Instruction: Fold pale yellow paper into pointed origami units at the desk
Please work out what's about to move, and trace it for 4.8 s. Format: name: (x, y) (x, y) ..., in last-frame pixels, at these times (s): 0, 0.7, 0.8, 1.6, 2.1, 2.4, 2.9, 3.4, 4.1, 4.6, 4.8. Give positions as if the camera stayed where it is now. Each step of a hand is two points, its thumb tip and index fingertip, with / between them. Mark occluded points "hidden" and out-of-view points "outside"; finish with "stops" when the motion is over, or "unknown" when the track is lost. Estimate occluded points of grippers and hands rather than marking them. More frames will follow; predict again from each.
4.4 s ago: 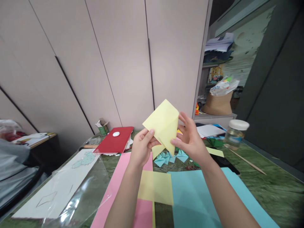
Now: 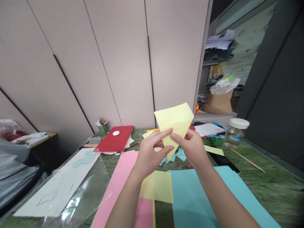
pale yellow folded paper: (173, 125) (172, 125) (172, 125) (171, 124) (164, 121) (164, 120) (165, 119) (164, 119) (159, 115) stops
left hand: (172, 147)/(172, 128) (171, 147)/(171, 128) (170, 146)/(171, 128) (170, 144)/(166, 124) (169, 141)/(158, 120) (170, 143)/(158, 119) (171, 146)/(158, 118) (168, 143)/(158, 119) (166, 141)/(152, 117) (165, 140)/(150, 117) (165, 139)/(150, 116)
right hand: (171, 134)/(169, 129) (170, 133)/(169, 129) (170, 133)/(169, 128) (173, 133)/(170, 129) (169, 136)/(174, 142) (169, 137)/(171, 142) (169, 140)/(173, 146) (169, 138)/(175, 146) (167, 144)/(175, 151) (167, 148)/(174, 154) (167, 151)/(173, 156)

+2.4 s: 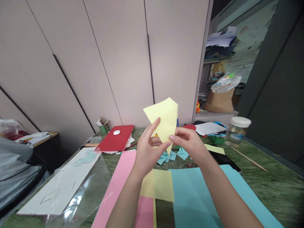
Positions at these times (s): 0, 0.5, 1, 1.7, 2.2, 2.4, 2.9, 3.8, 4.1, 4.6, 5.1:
pale yellow folded paper: (164, 119) (165, 118) (164, 118) (159, 114) (158, 115) (158, 116) (172, 117) (178, 118) (178, 118) (178, 118) (187, 121)
left hand: (170, 142)/(158, 118) (171, 145)/(158, 117) (168, 142)/(158, 118) (166, 140)/(152, 116) (165, 139)/(150, 116) (165, 138)/(150, 115) (173, 149)/(164, 119) (177, 151)/(176, 125) (176, 152)/(175, 125) (176, 152)/(176, 125) (176, 152)/(181, 142)
right hand: (169, 136)/(171, 141) (169, 139)/(173, 145) (169, 137)/(175, 145) (167, 144)/(175, 150) (167, 147)/(174, 153) (167, 150)/(173, 155) (179, 130)/(174, 130) (181, 130)/(179, 132) (181, 130)/(179, 132) (181, 130)/(177, 130) (185, 126)/(182, 126)

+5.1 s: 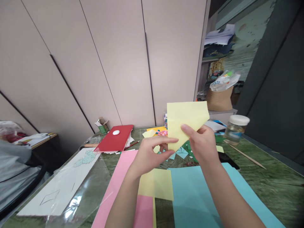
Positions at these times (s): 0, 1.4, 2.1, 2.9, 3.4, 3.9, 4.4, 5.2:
pale yellow folded paper: (184, 120) (186, 119) (183, 119) (178, 118) (172, 112) (174, 113) (173, 112) (178, 114)
left hand: (173, 151)/(178, 141) (173, 155)/(177, 130) (173, 156)/(178, 129) (170, 153)/(172, 124) (170, 148)/(165, 120) (170, 148)/(166, 120) (170, 148)/(165, 120) (169, 151)/(170, 124)
right hand: (182, 125)/(179, 125) (184, 124)/(182, 122) (183, 126)/(179, 124) (173, 135)/(168, 131) (167, 142)/(168, 148) (168, 141)/(170, 147) (168, 141)/(167, 146) (172, 136)/(167, 133)

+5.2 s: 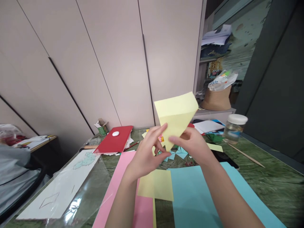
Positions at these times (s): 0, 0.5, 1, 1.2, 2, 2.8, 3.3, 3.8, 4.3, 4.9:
pale yellow folded paper: (175, 115) (181, 117) (180, 118) (179, 118) (169, 112) (174, 114) (178, 116) (183, 119) (181, 120) (166, 111)
left hand: (167, 152)/(167, 125) (170, 156)/(171, 127) (169, 156)/(171, 126) (168, 156)/(170, 126) (168, 148)/(160, 120) (170, 151)/(164, 121) (170, 154)/(169, 125) (171, 157)/(175, 130) (172, 157)/(181, 151) (167, 145)/(168, 128)
right hand: (169, 137)/(165, 134) (178, 129)/(176, 126) (177, 128)/(174, 126) (176, 128)/(174, 126) (167, 143)/(165, 142) (181, 128)/(183, 132) (188, 123)/(188, 125) (200, 117)/(201, 119) (202, 116)/(203, 122) (172, 134)/(172, 136)

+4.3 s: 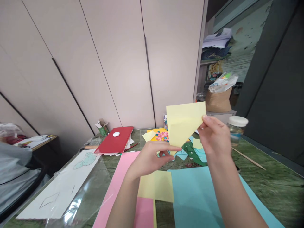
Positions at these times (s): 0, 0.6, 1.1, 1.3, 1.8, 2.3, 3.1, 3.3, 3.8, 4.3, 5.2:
pale yellow folded paper: (183, 122) (168, 112) (177, 117) (182, 120) (173, 114) (170, 113) (165, 115) (163, 116) (175, 122) (167, 121) (167, 118)
left hand: (173, 157)/(182, 151) (169, 146)/(170, 129) (172, 152)/(177, 134) (175, 155)/(182, 138) (172, 150)/(173, 130) (174, 154)/(176, 131) (175, 144)/(175, 131) (174, 145)/(174, 131) (174, 155)/(185, 151) (171, 152)/(177, 143) (173, 150)/(171, 125)
right hand: (203, 117)/(204, 123) (174, 135)/(174, 137) (187, 126)/(189, 128) (200, 121)/(201, 122) (202, 120)/(197, 124) (180, 133)/(182, 134) (175, 131)/(177, 136) (174, 132)/(177, 137) (188, 126)/(191, 127) (206, 116)/(208, 120) (174, 134)/(176, 141)

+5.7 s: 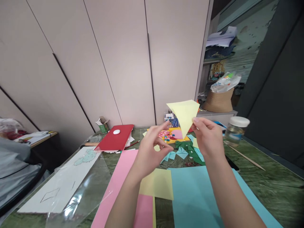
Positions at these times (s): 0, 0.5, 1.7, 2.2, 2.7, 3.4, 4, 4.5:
pale yellow folded paper: (184, 114) (175, 114) (178, 120) (172, 123) (172, 121) (200, 106) (187, 112) (184, 114)
left hand: (171, 147)/(169, 123) (180, 143)/(169, 125) (164, 152)/(167, 141) (175, 162)/(173, 152) (176, 144)/(175, 142) (159, 136)/(160, 141) (176, 142)/(171, 146) (169, 151)/(173, 137)
right hand: (192, 119)/(192, 123) (183, 126)/(182, 131) (190, 123)/(194, 128) (186, 124)/(190, 129) (173, 134)/(173, 135) (200, 118)/(205, 126) (188, 123)/(188, 128) (183, 125)/(185, 130)

